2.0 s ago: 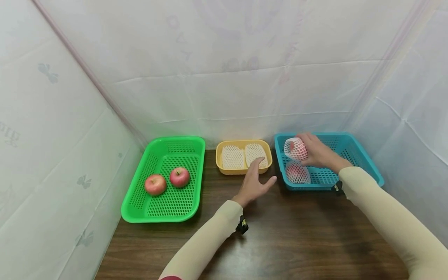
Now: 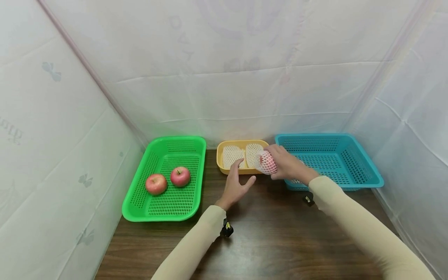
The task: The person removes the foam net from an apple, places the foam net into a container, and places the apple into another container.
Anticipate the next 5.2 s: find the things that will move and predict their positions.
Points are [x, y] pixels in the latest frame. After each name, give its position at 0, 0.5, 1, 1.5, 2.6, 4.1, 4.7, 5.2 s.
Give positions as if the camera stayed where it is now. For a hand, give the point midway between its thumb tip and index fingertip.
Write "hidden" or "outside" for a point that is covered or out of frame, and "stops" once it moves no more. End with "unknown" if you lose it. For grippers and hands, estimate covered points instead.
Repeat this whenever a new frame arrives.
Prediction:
red apple: [267, 163] [261, 166] [256, 173] [254, 177] [252, 188] stops
white foam net: [266, 163] [260, 166] [254, 173] [253, 177] [252, 188] stops
left hand: [244, 167] [242, 169] [239, 172] [237, 175] [234, 178] stops
right hand: [261, 163] [254, 167] [250, 173] [249, 178] [247, 189] stops

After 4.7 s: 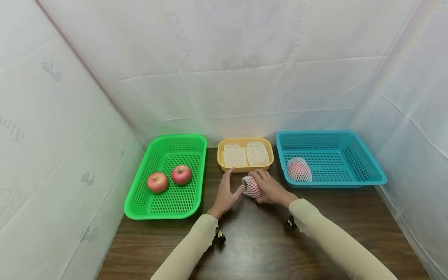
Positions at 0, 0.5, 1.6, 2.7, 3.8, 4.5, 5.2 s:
white foam net: [252, 186] [253, 186] [255, 185] [259, 186] [264, 186] [260, 186] [256, 186]
left hand: [233, 177] [234, 177] [236, 184] [244, 185] [255, 188] [249, 187] [245, 188]
right hand: [246, 187] [248, 186] [253, 185] [259, 187] [261, 188] [259, 186] [256, 185]

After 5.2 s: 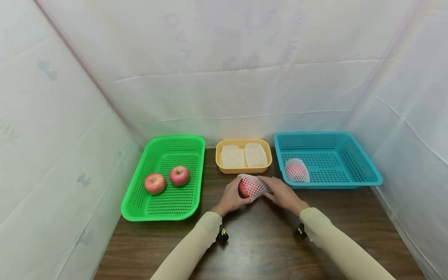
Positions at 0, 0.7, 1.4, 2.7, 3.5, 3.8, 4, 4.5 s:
red apple: [247, 187] [239, 190] stops
white foam net: [254, 187] [249, 187] [250, 185] [252, 177] [241, 153] [240, 150] [237, 149] [231, 148]
left hand: [244, 189] [236, 189] [232, 191] stops
right hand: [255, 186] [253, 187] [254, 187] [253, 174] [245, 158] [242, 157] [238, 156] [232, 152]

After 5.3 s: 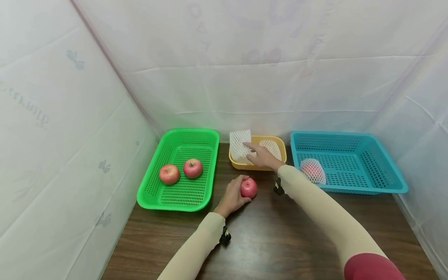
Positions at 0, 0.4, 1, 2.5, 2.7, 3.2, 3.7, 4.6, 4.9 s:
red apple: [249, 187] [248, 187] [248, 188] [248, 188] [248, 188] [247, 184] [243, 179] [231, 164] [226, 157]
left hand: [245, 190] [245, 190] [244, 190] [243, 189] [244, 189] [242, 186] [238, 180] [232, 166] [228, 161]
right hand: [239, 149] [243, 151] [240, 152] [241, 158] unknown

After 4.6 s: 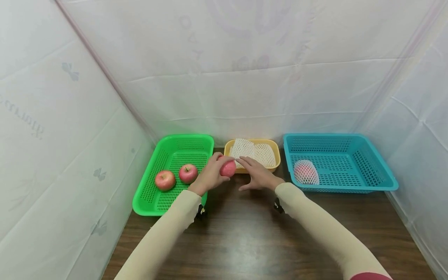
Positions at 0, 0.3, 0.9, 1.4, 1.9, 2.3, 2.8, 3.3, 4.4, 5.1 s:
red apple: [227, 167] [221, 161] [207, 154] [199, 153] [192, 153] [187, 156] [183, 158] [178, 157] [173, 156] [176, 159]
left hand: [227, 169] [223, 165] [208, 156] [200, 155] [192, 153] [186, 155] [183, 157] [176, 155] [171, 156] [174, 159]
right hand: [232, 175] [230, 175] [224, 174] [218, 175] [209, 175] [202, 177] [198, 179] stops

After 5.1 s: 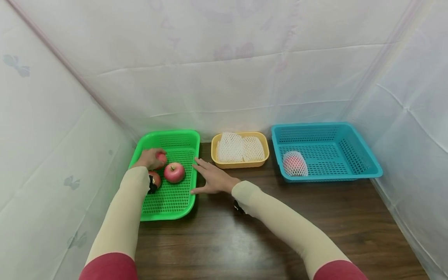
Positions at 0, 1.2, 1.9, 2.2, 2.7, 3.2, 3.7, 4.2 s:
left hand: [158, 158] [152, 160] [152, 155] [157, 150] [163, 145] [174, 146] [181, 146] [187, 150]

